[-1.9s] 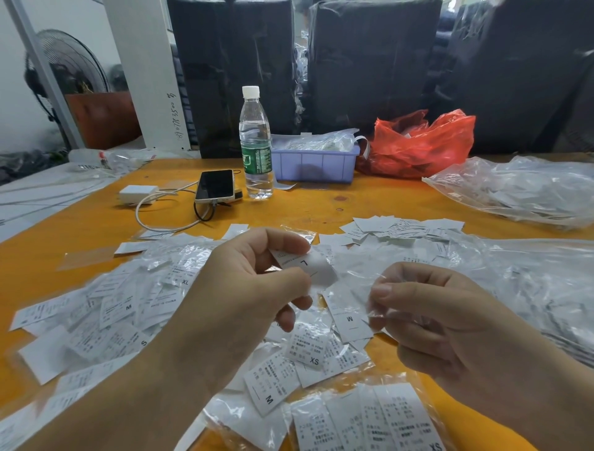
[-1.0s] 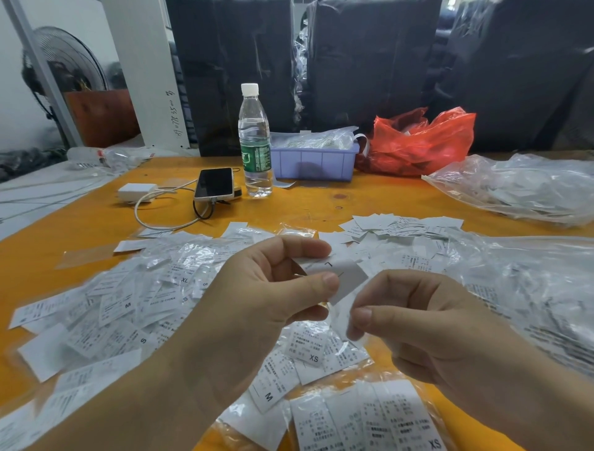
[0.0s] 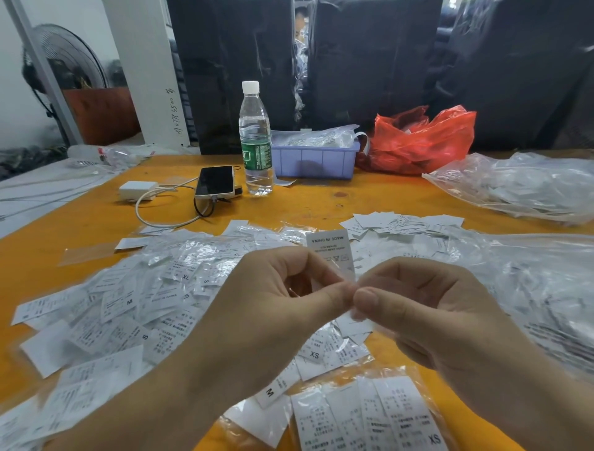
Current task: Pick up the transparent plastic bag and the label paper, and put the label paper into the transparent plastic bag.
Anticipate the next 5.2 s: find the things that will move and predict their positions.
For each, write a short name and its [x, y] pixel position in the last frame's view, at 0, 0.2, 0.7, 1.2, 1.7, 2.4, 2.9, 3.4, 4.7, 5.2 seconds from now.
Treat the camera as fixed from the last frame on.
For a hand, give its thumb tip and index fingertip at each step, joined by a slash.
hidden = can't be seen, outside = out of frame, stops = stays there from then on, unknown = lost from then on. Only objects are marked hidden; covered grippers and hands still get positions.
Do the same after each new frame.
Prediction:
white size L label: [332, 260] [335, 261] [309, 230] [326, 253] [336, 253] [353, 243] [370, 252] [380, 253] [376, 272] [380, 270]
small transparent plastic bag: [357, 314] [359, 317] [372, 303] [361, 314] [362, 317] [361, 324] [345, 326] [327, 327] [333, 329] [343, 318]
left hand: [376, 292]/[359, 282] [380, 299]/[357, 286] [318, 264]/[329, 250] [337, 277]/[330, 224] [347, 284]/[321, 213] [368, 296]/[368, 288] [360, 286]/[369, 282] [344, 275]/[341, 255] [354, 293]/[344, 253] [347, 302]/[351, 278]
right hand: [354, 320]/[353, 316] [362, 310]/[346, 296] [357, 288]/[376, 314] [367, 295]/[366, 311] [367, 299]/[353, 300] [369, 286]/[360, 304] [371, 275]/[359, 289] [365, 281]/[359, 286] [360, 308]/[345, 288] [349, 302]/[345, 292]

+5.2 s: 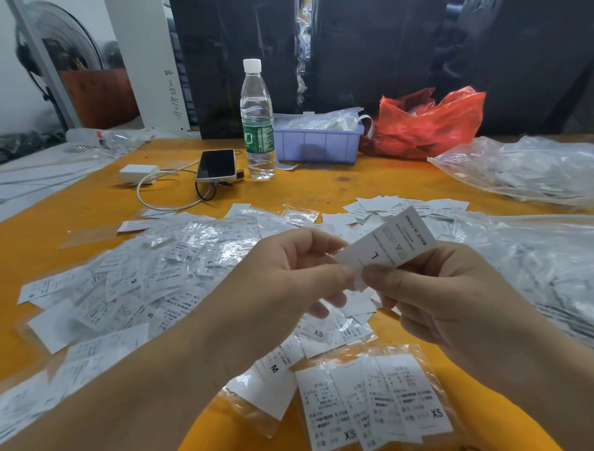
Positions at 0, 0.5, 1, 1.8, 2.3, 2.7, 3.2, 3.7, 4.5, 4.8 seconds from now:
white size L label: [386, 247] [379, 250] [378, 253] [382, 245] [385, 247] [380, 252] [381, 248] [388, 247] [384, 258] [378, 262]
small transparent plastic bag: [348, 296] [347, 297] [348, 296] [342, 281] [336, 275] [333, 274] [329, 270] [330, 265] [332, 295] [332, 302]
left hand: [352, 279]/[356, 257] [355, 275]/[362, 280] [356, 283]/[364, 267] [360, 298]/[360, 254] [373, 306]/[368, 263] [360, 302]/[368, 267] [372, 307]/[362, 255] [370, 301]/[367, 251] [370, 323]/[375, 286] [365, 328]/[373, 289]
right hand: [355, 279]/[350, 269] [370, 259]/[387, 272] [377, 258]/[370, 262] [376, 262]/[361, 252] [382, 259]/[368, 253] [382, 276]/[360, 269] [374, 267]/[361, 262] [381, 268]/[363, 253] [374, 281]/[358, 270] [371, 281]/[359, 277]

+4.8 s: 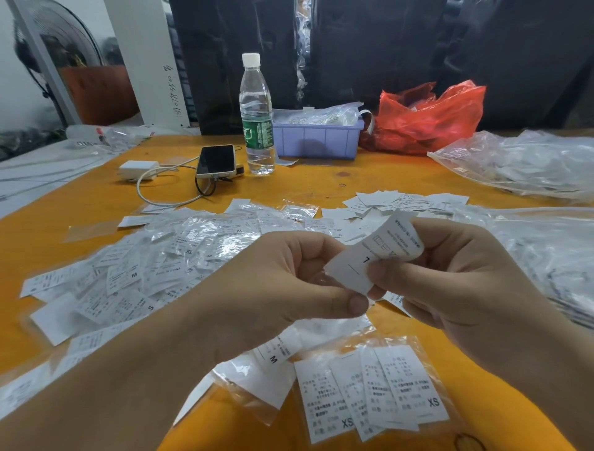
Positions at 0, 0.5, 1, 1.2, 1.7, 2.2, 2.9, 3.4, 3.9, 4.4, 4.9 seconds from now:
white size L label: [375, 253] [380, 260] [368, 266] [364, 266] [372, 249] [379, 246] [377, 252] [383, 251] [393, 237] stops
small transparent plastic bag: [329, 293] [329, 294] [328, 297] [329, 296] [333, 295] [328, 272] [337, 288] [336, 287] [340, 279] [342, 281] [347, 291]
left hand: [362, 318]/[371, 280] [365, 323]/[369, 279] [368, 333]/[372, 285] [366, 325]/[369, 280] [370, 281]/[316, 272] [367, 287]/[345, 274] [378, 302]/[326, 283] [378, 304]/[323, 286] [349, 252]/[346, 251] [356, 244]/[342, 265] [362, 264]/[353, 275]
right hand: [369, 273]/[356, 268] [382, 279]/[369, 280] [372, 296]/[356, 294] [369, 298]/[342, 292] [365, 275]/[344, 275] [373, 262]/[368, 285] [367, 276]/[354, 288] [367, 276]/[361, 294] [367, 254]/[380, 281] [383, 258]/[365, 262] [360, 270]/[354, 269]

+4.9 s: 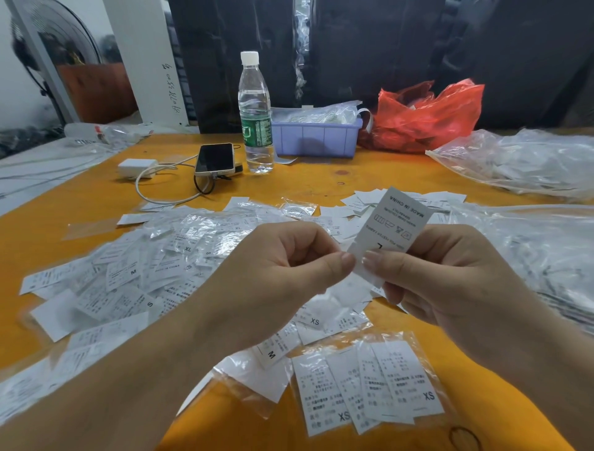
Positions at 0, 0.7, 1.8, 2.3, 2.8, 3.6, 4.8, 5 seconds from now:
white size L label: [388, 234] [381, 249] [377, 257] [380, 249] [390, 227] [390, 250] [398, 249] [396, 253]
small transparent plastic bag: [343, 286] [338, 294] [327, 274] [338, 284] [343, 277] [347, 284] stops
left hand: [358, 260]/[349, 271] [355, 270]/[347, 276] [357, 266]/[334, 246] [364, 275]/[362, 272] [349, 250]/[347, 257] [351, 250]/[353, 267] [356, 265]/[372, 251] [358, 260]/[376, 247]
right hand: [356, 266]/[351, 265] [369, 268]/[352, 276] [351, 285]/[350, 270] [373, 271]/[357, 236] [379, 245]/[372, 235] [361, 267]/[397, 277] [366, 285]/[371, 275] [364, 297]/[368, 282]

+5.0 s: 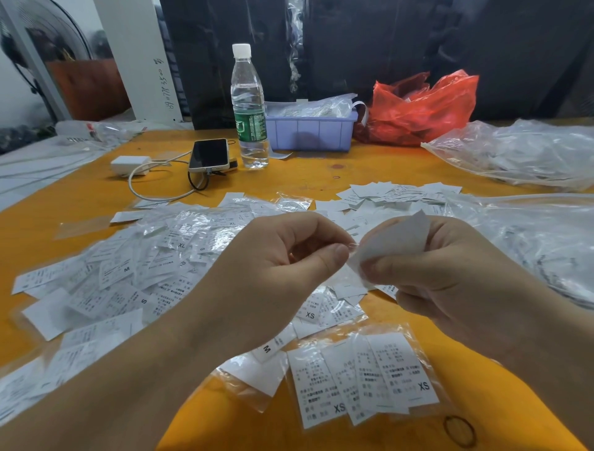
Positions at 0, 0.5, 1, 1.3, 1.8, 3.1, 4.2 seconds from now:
white size L label: [390, 245] [388, 244] [374, 241] [365, 260] [347, 252] [341, 247] [346, 235]
small transparent plastic bag: [343, 277] [345, 281] [338, 271] [335, 276] [340, 263] [339, 251] [340, 243]
left hand: [351, 252]/[369, 239] [356, 265]/[364, 262] [351, 248]/[344, 260] [344, 251]/[347, 259] [346, 255]/[347, 258] [351, 259]/[337, 250] [346, 251]/[349, 246]
right hand: [358, 289]/[363, 274] [354, 279]/[363, 280] [366, 260]/[350, 256] [345, 297]/[334, 278] [353, 273]/[346, 275] [354, 267]/[353, 268] [365, 253]/[356, 276]

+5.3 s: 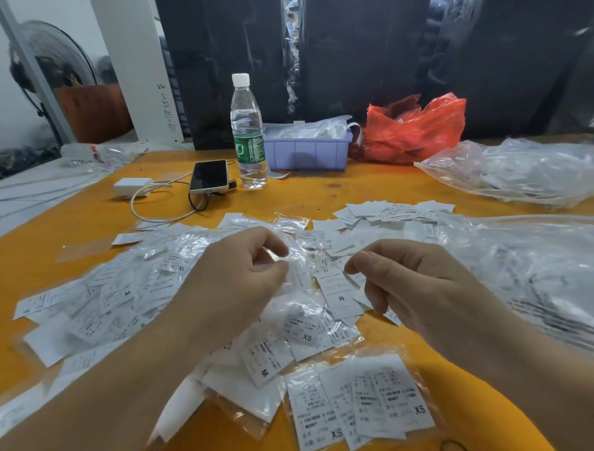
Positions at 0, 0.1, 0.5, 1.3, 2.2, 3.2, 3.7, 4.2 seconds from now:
small transparent plastic bag: hidden hidden hidden [336, 271] [331, 291] [311, 285] [322, 283] [321, 295]
white size M label: [338, 292] [338, 292] [338, 292] [338, 292] [338, 292] [342, 276] [330, 220] [323, 241]
left hand: [288, 257]/[291, 252] [286, 260]/[284, 245] [375, 313]/[385, 287] [318, 250]/[319, 261] [327, 265]/[329, 268] [312, 257]/[329, 276] [323, 259]/[323, 279] [335, 276]/[339, 303]
right hand: [358, 252]/[349, 281] [361, 245]/[344, 276] [383, 222]/[320, 271] [385, 254]/[374, 259] [340, 304]/[338, 299] [349, 272]/[357, 284] [355, 249]/[358, 250] [350, 276]/[349, 275]

